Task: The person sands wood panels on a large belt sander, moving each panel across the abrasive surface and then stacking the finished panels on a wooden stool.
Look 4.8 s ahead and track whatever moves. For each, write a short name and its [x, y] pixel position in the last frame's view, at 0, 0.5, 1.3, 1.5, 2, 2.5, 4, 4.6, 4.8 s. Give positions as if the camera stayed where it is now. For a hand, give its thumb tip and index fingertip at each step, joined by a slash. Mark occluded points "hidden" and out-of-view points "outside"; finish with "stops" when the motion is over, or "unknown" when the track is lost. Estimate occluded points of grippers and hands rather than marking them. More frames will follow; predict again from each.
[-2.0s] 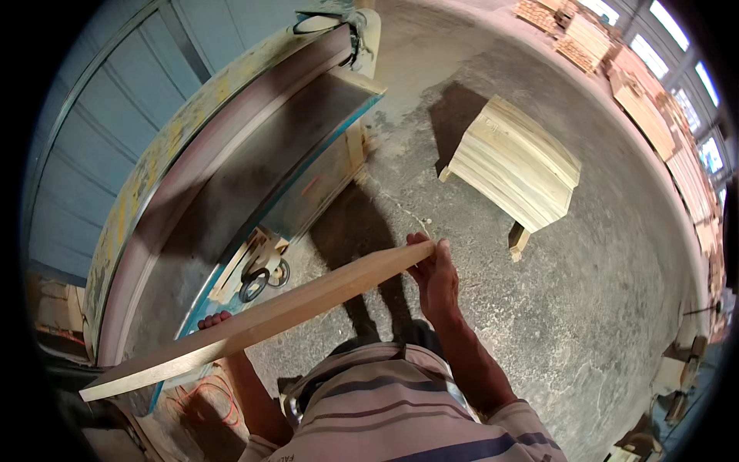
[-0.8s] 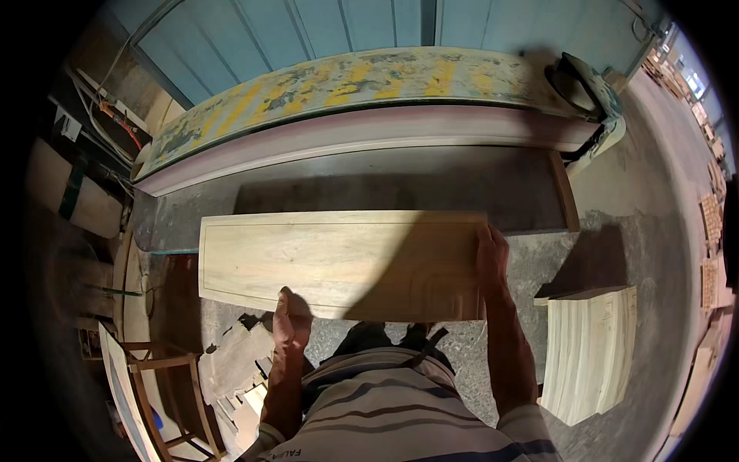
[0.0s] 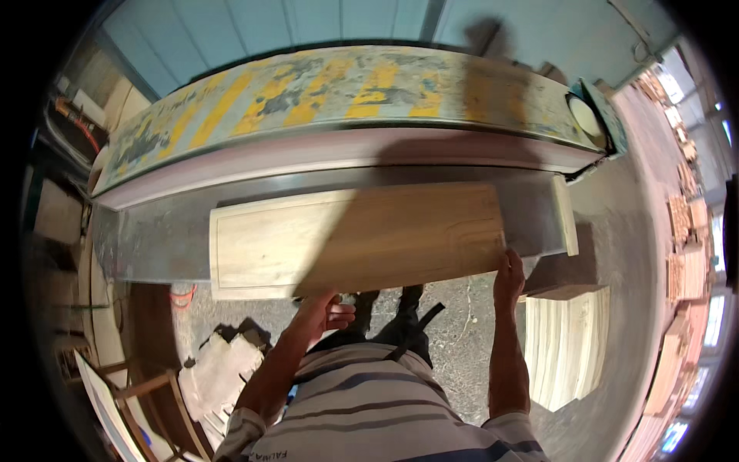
long light wood panel with engraved outline: [360, 239] [366, 237] [379, 206] [385, 202] [352, 198] [366, 202] [425, 211] [373, 210] [390, 210]
left hand: [331, 286]/[344, 299] [227, 286]/[216, 288] [230, 249]/[214, 250] [227, 246]/[212, 247] [195, 248]/[199, 257] [206, 243]/[205, 251] [275, 260]/[259, 258] [216, 251]/[210, 252] [231, 252]/[217, 250]
right hand: [506, 257]/[510, 250] [506, 249]/[509, 246] [505, 217]/[507, 219] [506, 222]/[508, 223] [454, 218]/[463, 218] [469, 215]/[478, 219] [540, 219]/[537, 217] [486, 220]/[494, 219] [506, 217]/[509, 220]

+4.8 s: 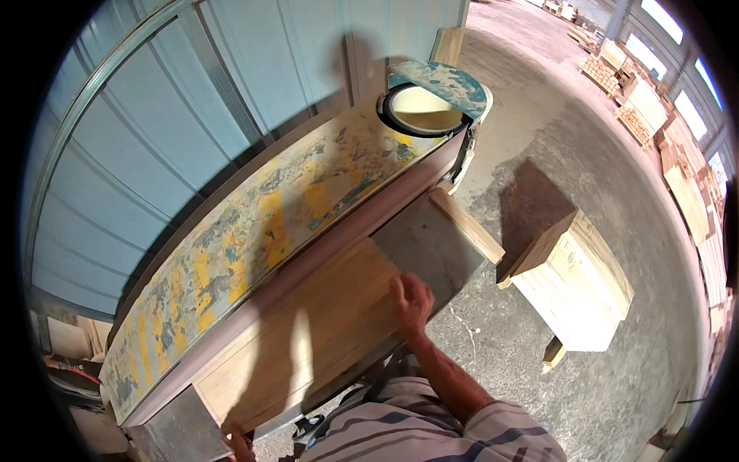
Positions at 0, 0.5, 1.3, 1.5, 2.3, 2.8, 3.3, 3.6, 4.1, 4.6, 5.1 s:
long light wood panel with engraved outline: [305, 337] [331, 318] [319, 335] [319, 336] [327, 327] [298, 348] [313, 382] [316, 375] [320, 347] [283, 384] [275, 391]
left hand: [231, 424]/[224, 425] [251, 414]/[241, 417] [253, 414]/[245, 418] [259, 415]/[248, 416] [253, 416]/[245, 418] [227, 428]/[223, 429] [228, 449]/[235, 448] [216, 452]/[219, 444] [209, 422]/[205, 414] [211, 437]/[214, 426] [193, 438]/[192, 435]
right hand: [396, 285]/[405, 280] [436, 250]/[441, 247] [441, 248]/[441, 244] [443, 243]/[442, 242] [440, 247]/[441, 246] [391, 291]/[400, 283] [398, 311]/[403, 299] [421, 292]/[415, 284] [446, 256]/[437, 248] [451, 226]/[445, 213] [452, 231]/[450, 212]

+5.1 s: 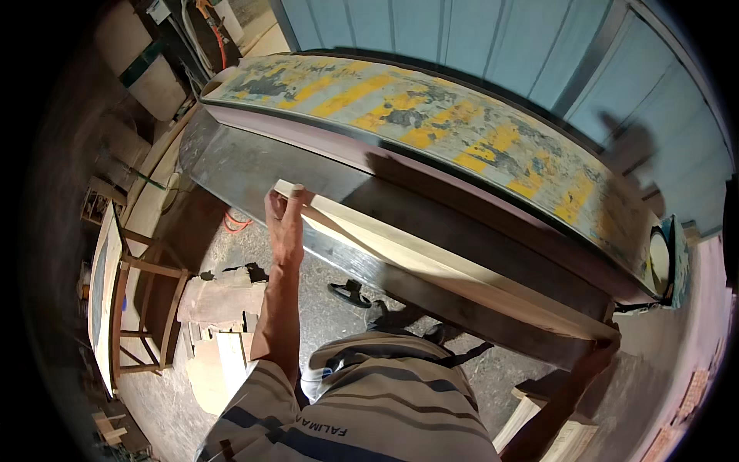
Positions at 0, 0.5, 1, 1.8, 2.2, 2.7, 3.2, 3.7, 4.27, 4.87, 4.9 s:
long light wood panel with engraved outline: [439, 264] [472, 281] [475, 281] [460, 278] [460, 277] [472, 268] [462, 262] [459, 258] [467, 264] stops
left hand: [298, 189]/[291, 184] [285, 184]/[287, 185] [276, 202]/[283, 188] [338, 219]/[323, 212] [303, 244]/[291, 235] [343, 237]/[328, 228] [308, 224]/[297, 216] [303, 224]/[294, 217] [328, 230]/[315, 223] [317, 227]/[308, 220] [315, 226]/[306, 219]
right hand: [608, 335]/[616, 325] [615, 341]/[607, 327] [591, 336]/[591, 327] [566, 326]/[564, 335] [568, 345]/[571, 342] [580, 332]/[580, 330] [562, 323]/[562, 322] [558, 321]/[555, 321] [577, 326]/[572, 323] [567, 328]/[564, 324] [566, 326]/[561, 324]

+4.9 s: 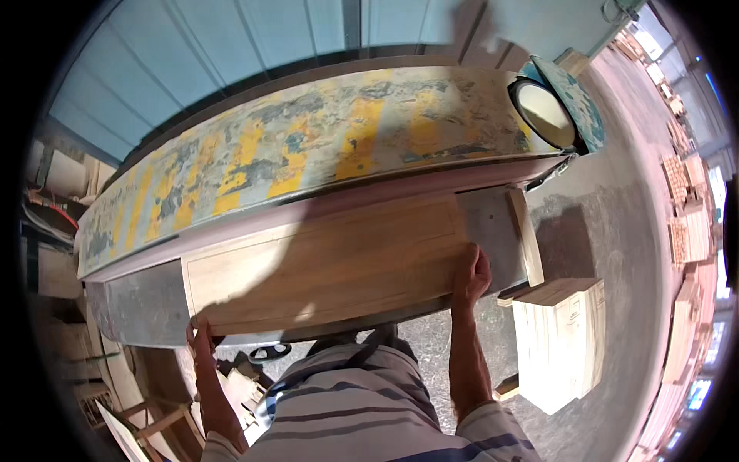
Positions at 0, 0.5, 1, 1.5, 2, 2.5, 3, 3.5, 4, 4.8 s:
long light wood panel with engraved outline: [331, 266] [336, 264] [332, 270] [337, 268] [321, 270] [316, 317] [286, 330] [269, 332] [317, 298] [322, 296]
left hand: [205, 320]/[198, 317] [209, 321]/[203, 320] [214, 317]/[207, 314] [209, 317]/[202, 315] [202, 315]/[197, 312] [198, 357]/[200, 355] [160, 351]/[167, 349] [139, 335]/[152, 328] [165, 325]/[152, 306] [196, 316]/[189, 315]
right hand: [478, 251]/[473, 249] [485, 249]/[480, 250] [496, 249]/[488, 244] [488, 252]/[493, 248] [478, 249]/[470, 245] [465, 308]/[468, 302] [509, 294]/[505, 297] [529, 277]/[519, 259] [485, 279]/[496, 248] [473, 258]/[484, 262]

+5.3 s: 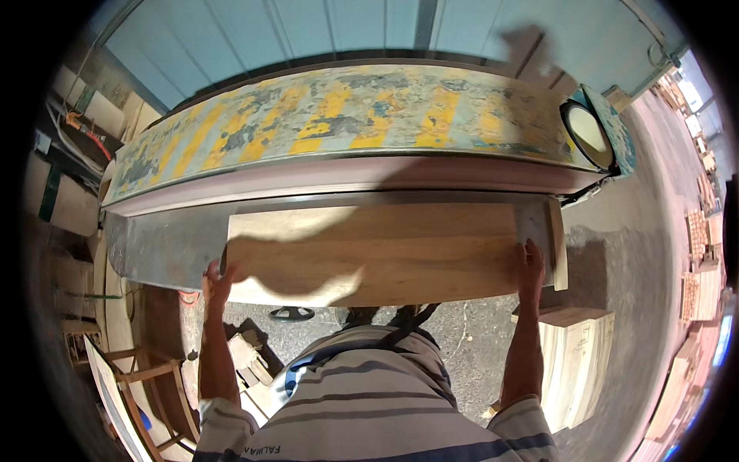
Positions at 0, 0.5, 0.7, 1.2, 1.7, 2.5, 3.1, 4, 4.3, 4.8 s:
long light wood panel with engraved outline: [375, 254] [384, 248] [386, 235] [400, 236] [386, 237] [390, 228] [374, 224] [355, 223] [407, 231] [377, 236]
left hand: [233, 267]/[218, 262] [241, 282]/[234, 278] [241, 270]/[233, 267] [262, 266]/[249, 264] [244, 273]/[236, 269] [214, 262]/[224, 254] [209, 251]/[214, 244] [223, 248]/[221, 242] [248, 268]/[235, 264] [238, 270]/[229, 271]
right hand: [519, 246]/[524, 243] [521, 261]/[524, 259] [521, 250]/[521, 248] [545, 249]/[537, 247] [531, 244]/[524, 246] [512, 249]/[511, 251] [500, 244]/[501, 246] [495, 243]/[494, 245] [538, 244]/[533, 247] [530, 241]/[520, 240]

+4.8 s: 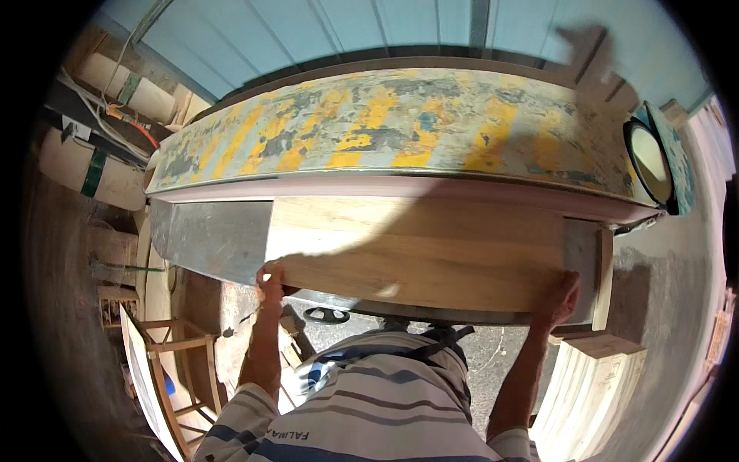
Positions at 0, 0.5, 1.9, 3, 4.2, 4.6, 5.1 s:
long light wood panel with engraved outline: [421, 251] [432, 248] [407, 246] [428, 272] [417, 284] [419, 283] [377, 289]
left hand: [279, 266]/[271, 265] [274, 263]/[270, 261] [261, 255]/[259, 253] [238, 244]/[246, 237] [219, 259]/[223, 247] [206, 256]/[211, 248] [207, 270]/[224, 249]
right hand: [576, 276]/[567, 271] [573, 277]/[565, 277] [542, 278]/[540, 274] [591, 296]/[592, 281] [618, 293]/[608, 276] [601, 277]/[594, 262] [628, 290]/[614, 268]

